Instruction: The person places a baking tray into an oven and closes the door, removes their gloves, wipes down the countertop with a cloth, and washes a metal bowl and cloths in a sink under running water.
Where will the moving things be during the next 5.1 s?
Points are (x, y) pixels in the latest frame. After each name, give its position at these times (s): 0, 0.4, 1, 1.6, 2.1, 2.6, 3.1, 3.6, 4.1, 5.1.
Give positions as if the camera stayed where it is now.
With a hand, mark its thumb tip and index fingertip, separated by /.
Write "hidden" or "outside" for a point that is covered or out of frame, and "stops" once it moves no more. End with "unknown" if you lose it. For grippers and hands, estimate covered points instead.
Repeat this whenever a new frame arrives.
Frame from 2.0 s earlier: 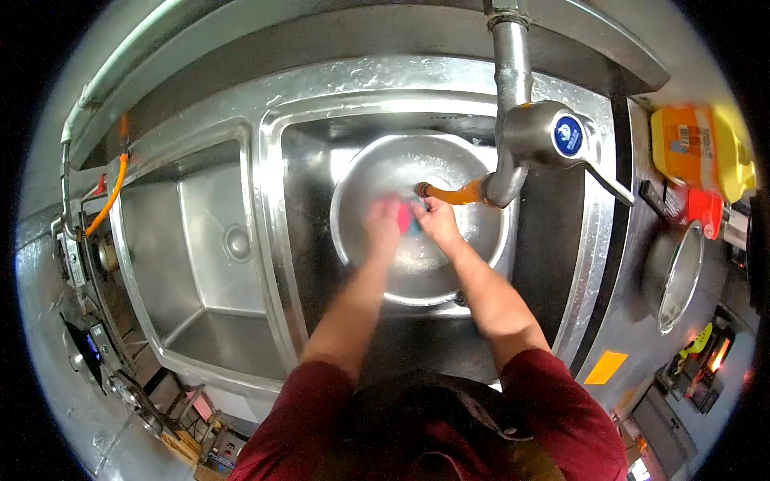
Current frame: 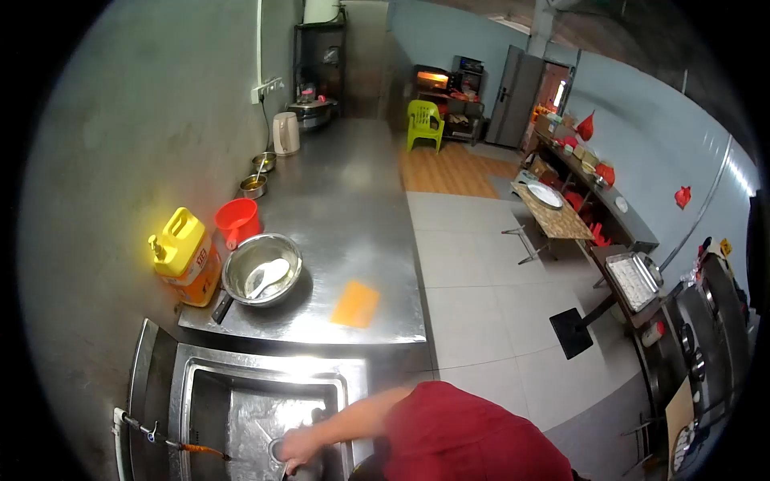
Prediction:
large steel bowl: hidden (279, 465) (279, 468) (264, 449) (256, 457) (364, 239) (368, 211) (312, 200) stops
small steel bowl: (262, 269) (262, 269) (262, 269) (262, 269) (262, 269) (262, 269) (262, 269) (262, 269) (260, 271) (253, 446)
blue and pink cloths: hidden (250, 477) outside outside outside outside outside outside (286, 474) outside

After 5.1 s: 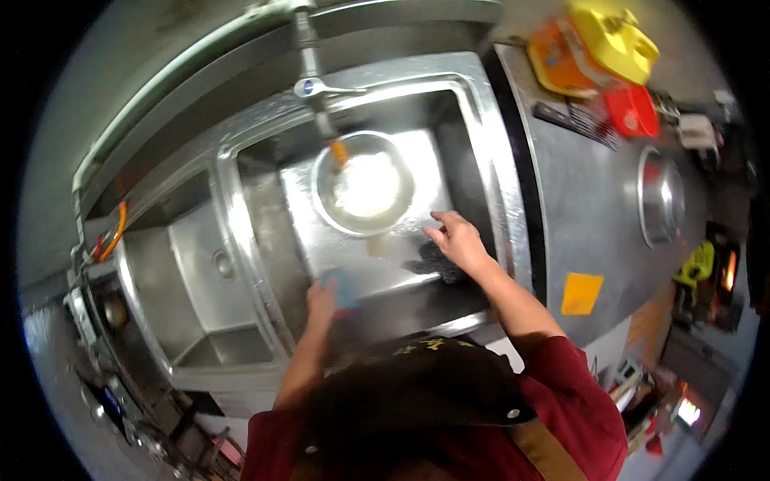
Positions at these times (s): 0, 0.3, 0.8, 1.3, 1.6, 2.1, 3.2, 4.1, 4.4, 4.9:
blue and pink cloths: (340, 292) (344, 279) (349, 280) (323, 272) (319, 231) (334, 175) (348, 208) (306, 239) (338, 198) (328, 163)
orange plastic scraper: (582, 293) (577, 284) (562, 270) (481, 145) (358, 189) (373, 190) (570, 180) (606, 172) stops
left hand: (335, 279)/(332, 275) (340, 259)/(341, 261) (349, 264)/(350, 265) (312, 262)/(319, 259) (319, 239)/(319, 233) (336, 180)/(338, 180) (335, 187)/(352, 188) (289, 231)/(300, 226) (319, 193)/(335, 187) (331, 159)/(335, 162)
right hand: (430, 230)/(437, 217) (583, 273)/(606, 270) (569, 269)/(586, 278) (501, 168)/(505, 155) (375, 175)/(371, 168) (387, 176)/(379, 170) (598, 202)/(588, 197) (350, 186)/(356, 187) (356, 188)/(367, 187) (386, 204)/(393, 203)

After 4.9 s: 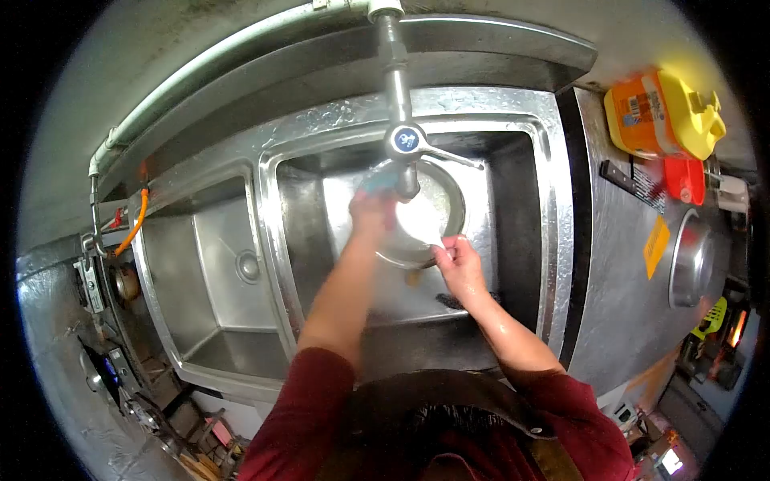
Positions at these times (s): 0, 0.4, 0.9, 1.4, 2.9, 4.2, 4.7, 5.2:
blue and pink cloths: (380, 188) (378, 200) (372, 203) (371, 207) (413, 271) (390, 284) stops
white rice paddle: (421, 222) (406, 223) (411, 220) (426, 222) (446, 204) (671, 231) stops
steel wool scourer: (457, 301) (457, 301) (457, 301) (457, 301) (457, 301) (460, 309) (437, 224) (409, 254)
left hand: (385, 184)/(388, 186) (392, 203)/(390, 195) (385, 200)/(384, 196) (368, 190)/(373, 186) (398, 241)/(398, 242) (371, 255)/(376, 249) (385, 260)/(386, 255) (390, 256)/(388, 255)
right hand: (438, 245)/(445, 244) (417, 237)/(421, 236) (424, 228)/(427, 239) (435, 230)/(431, 238) (452, 191)/(448, 195) (470, 310)/(471, 301) (429, 224)/(428, 217) (402, 255)/(394, 244)

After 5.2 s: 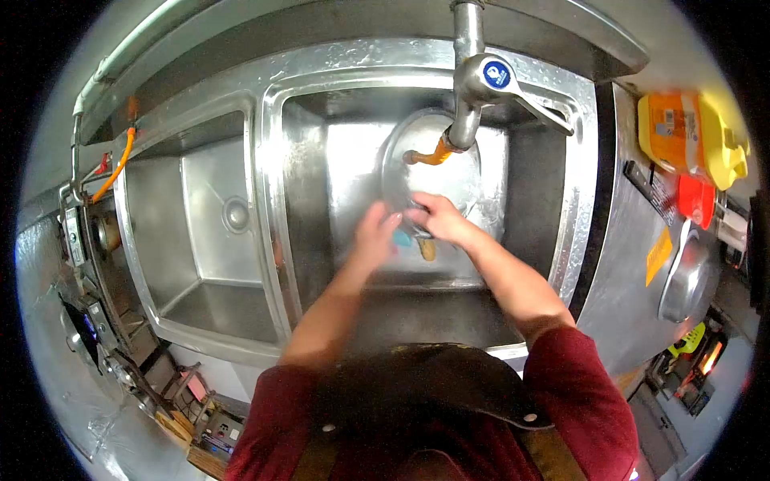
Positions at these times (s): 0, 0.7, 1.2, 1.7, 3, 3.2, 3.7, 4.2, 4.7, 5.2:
small steel bowl: (431, 172) (435, 188) (426, 181) (446, 207) (435, 199) (433, 194) (409, 169) (418, 217) (476, 211) (451, 210)
blue and pink cloths: (399, 242) (399, 242) (399, 242) (399, 242) (399, 242) (389, 228) (360, 193) (385, 209) (391, 206) (399, 203)
steel wool scourer: (417, 216) (472, 184) (436, 155) (455, 160) (436, 192) (442, 232) (495, 243) stops
left hand: (399, 216)/(396, 215) (421, 227)/(414, 226) (389, 210)/(386, 216) (401, 227)/(401, 227) (392, 208)/(391, 212) (387, 203)/(384, 208) (358, 198)/(339, 184) (403, 222)/(412, 211) (469, 229)/(462, 213) (374, 184)/(383, 182)
right hand: (410, 217)/(402, 204) (473, 187)/(467, 180) (419, 167)/(416, 154) (441, 168)/(451, 159) (433, 169)/(430, 163) (434, 217)/(433, 214) (455, 193)/(460, 201) (455, 218)/(458, 232) (509, 175)/(501, 186) (512, 193)/(473, 184)

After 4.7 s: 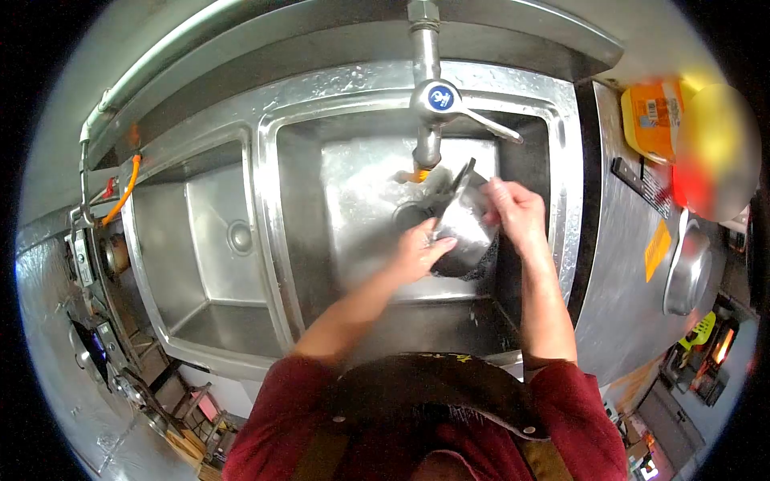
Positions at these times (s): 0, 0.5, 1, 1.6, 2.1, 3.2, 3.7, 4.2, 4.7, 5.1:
small steel bowl: (463, 222) (440, 224) (445, 188) (423, 231) (432, 210) (381, 205) (386, 230) (413, 188) stops
blue and pink cloths: (379, 223) (384, 220) (390, 217) (396, 181) (395, 260) (375, 214) (369, 221) (393, 231) (385, 211) (426, 182)
left hand: (457, 240)/(450, 226) (370, 203)/(378, 200) (420, 246)/(417, 237) (419, 194)/(416, 182) (381, 239)/(386, 232) (386, 203)/(387, 200) (381, 215)/(379, 207) (369, 209)/(373, 206) (401, 198)/(406, 188) (410, 202)/(409, 188)
right hand: (492, 185)/(487, 196) (500, 202)/(461, 196) (503, 201)/(479, 192) (435, 229)/(437, 227) (399, 233)/(419, 229) (443, 202)/(458, 190) (434, 230)/(429, 240) (444, 187)/(462, 161) (396, 202)/(392, 191) (406, 207)/(406, 194)

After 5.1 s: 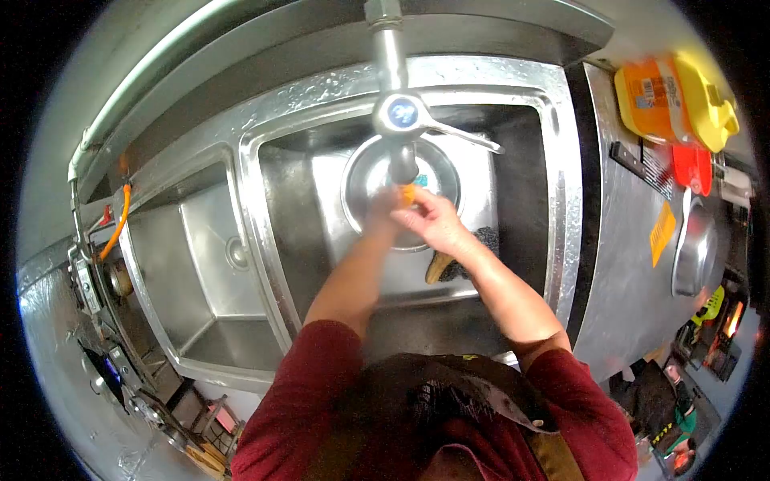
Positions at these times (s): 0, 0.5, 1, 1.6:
blue and pink cloths: (416, 186) (378, 263) (381, 325) (428, 402)
faucet lever handle: (464, 136) (441, 118) (406, 161) (406, 161)
left hand: (406, 203)/(403, 188) (380, 263)/(379, 244) (363, 294)/(385, 293) (435, 402)/(464, 360)
right hand: (397, 214)/(397, 200) (488, 223)/(489, 106) (388, 321)/(434, 254) (413, 394)/(401, 394)

